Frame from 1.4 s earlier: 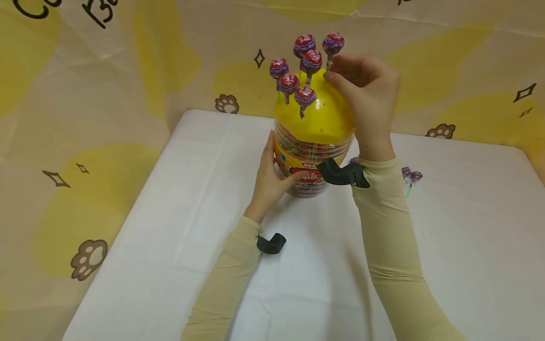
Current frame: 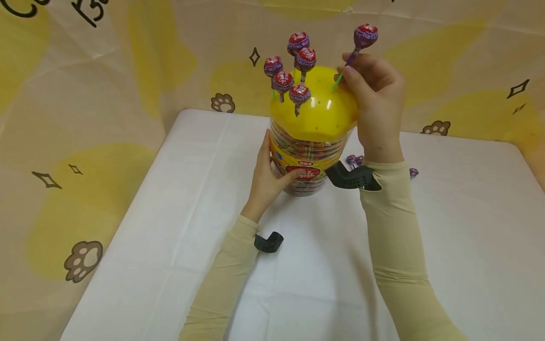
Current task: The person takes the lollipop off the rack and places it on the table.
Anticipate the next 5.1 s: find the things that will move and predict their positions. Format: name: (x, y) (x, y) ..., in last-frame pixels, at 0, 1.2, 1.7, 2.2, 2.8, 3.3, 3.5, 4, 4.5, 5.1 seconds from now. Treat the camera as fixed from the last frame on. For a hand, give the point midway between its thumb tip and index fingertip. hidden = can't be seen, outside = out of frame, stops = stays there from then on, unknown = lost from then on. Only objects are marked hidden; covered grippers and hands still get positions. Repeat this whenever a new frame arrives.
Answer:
purple lollipop with green stick: (364, 38) (386, 129) (367, 170) (362, 182) stops
right hand: (342, 61) (371, 147) (363, 179) (363, 195) (364, 196) (365, 190) (370, 181) (366, 161) (357, 141) (322, 119)

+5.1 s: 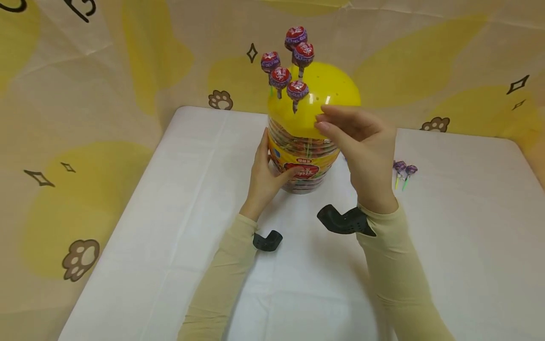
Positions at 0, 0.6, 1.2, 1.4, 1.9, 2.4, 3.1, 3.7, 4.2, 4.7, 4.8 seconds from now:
purple lollipop with yellow stick: (297, 92) (297, 92) (300, 87) (302, 85) (320, 93) (350, 113) (384, 137) (389, 150) (373, 176) (370, 182) (371, 182)
right hand: (320, 116) (293, 103) (296, 98) (296, 96) (308, 106) (338, 123) (372, 147) (383, 161) (375, 183) (373, 189) (372, 189)

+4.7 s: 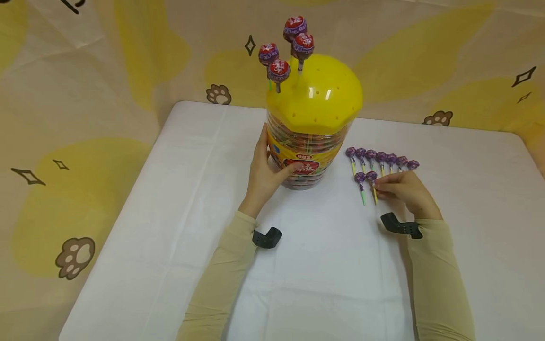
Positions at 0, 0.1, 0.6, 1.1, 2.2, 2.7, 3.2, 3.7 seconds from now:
right hand: (374, 185) (374, 185) (373, 186) (374, 186) (366, 113) (327, 80) (299, 62) (294, 62)

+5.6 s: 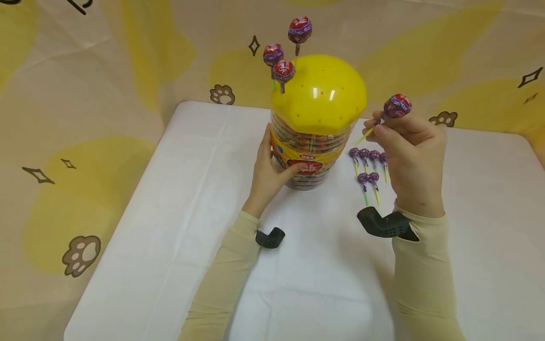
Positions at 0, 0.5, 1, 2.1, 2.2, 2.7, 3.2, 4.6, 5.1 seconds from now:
purple lollipop with yellow stick: (397, 108) (410, 136) (399, 158) (385, 178) (384, 178) (386, 178) (386, 178) (384, 180) hidden
right hand: (374, 122) (396, 150) (394, 170) (384, 187) (384, 187) (386, 187) (387, 188) (375, 91) (340, 61)

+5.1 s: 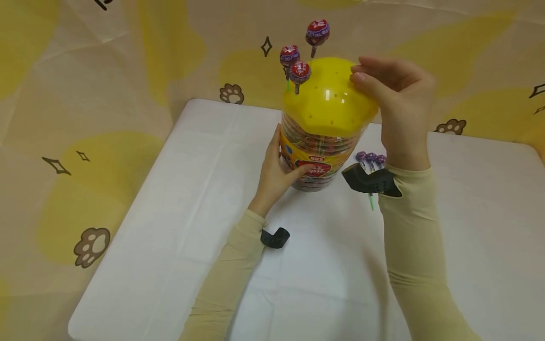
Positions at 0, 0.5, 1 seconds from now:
right hand: (356, 65) (324, 52) (311, 49)

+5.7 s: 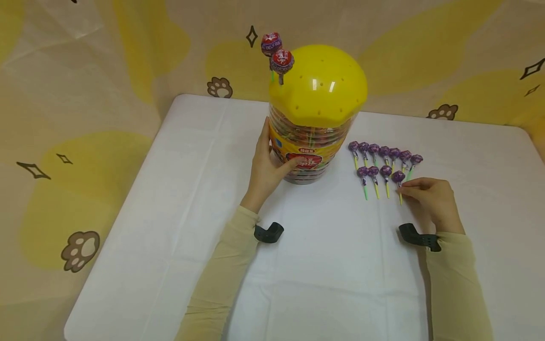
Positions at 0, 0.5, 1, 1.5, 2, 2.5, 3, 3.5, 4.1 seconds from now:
purple and red lollipop: (282, 63) (282, 63) (282, 63) (282, 63) (282, 63) (282, 63) (282, 63) (282, 63) (299, 55)
right hand: (399, 188) (404, 180) (404, 158) (385, 129) (352, 95) (302, 68) (285, 59) (276, 63) (296, 54)

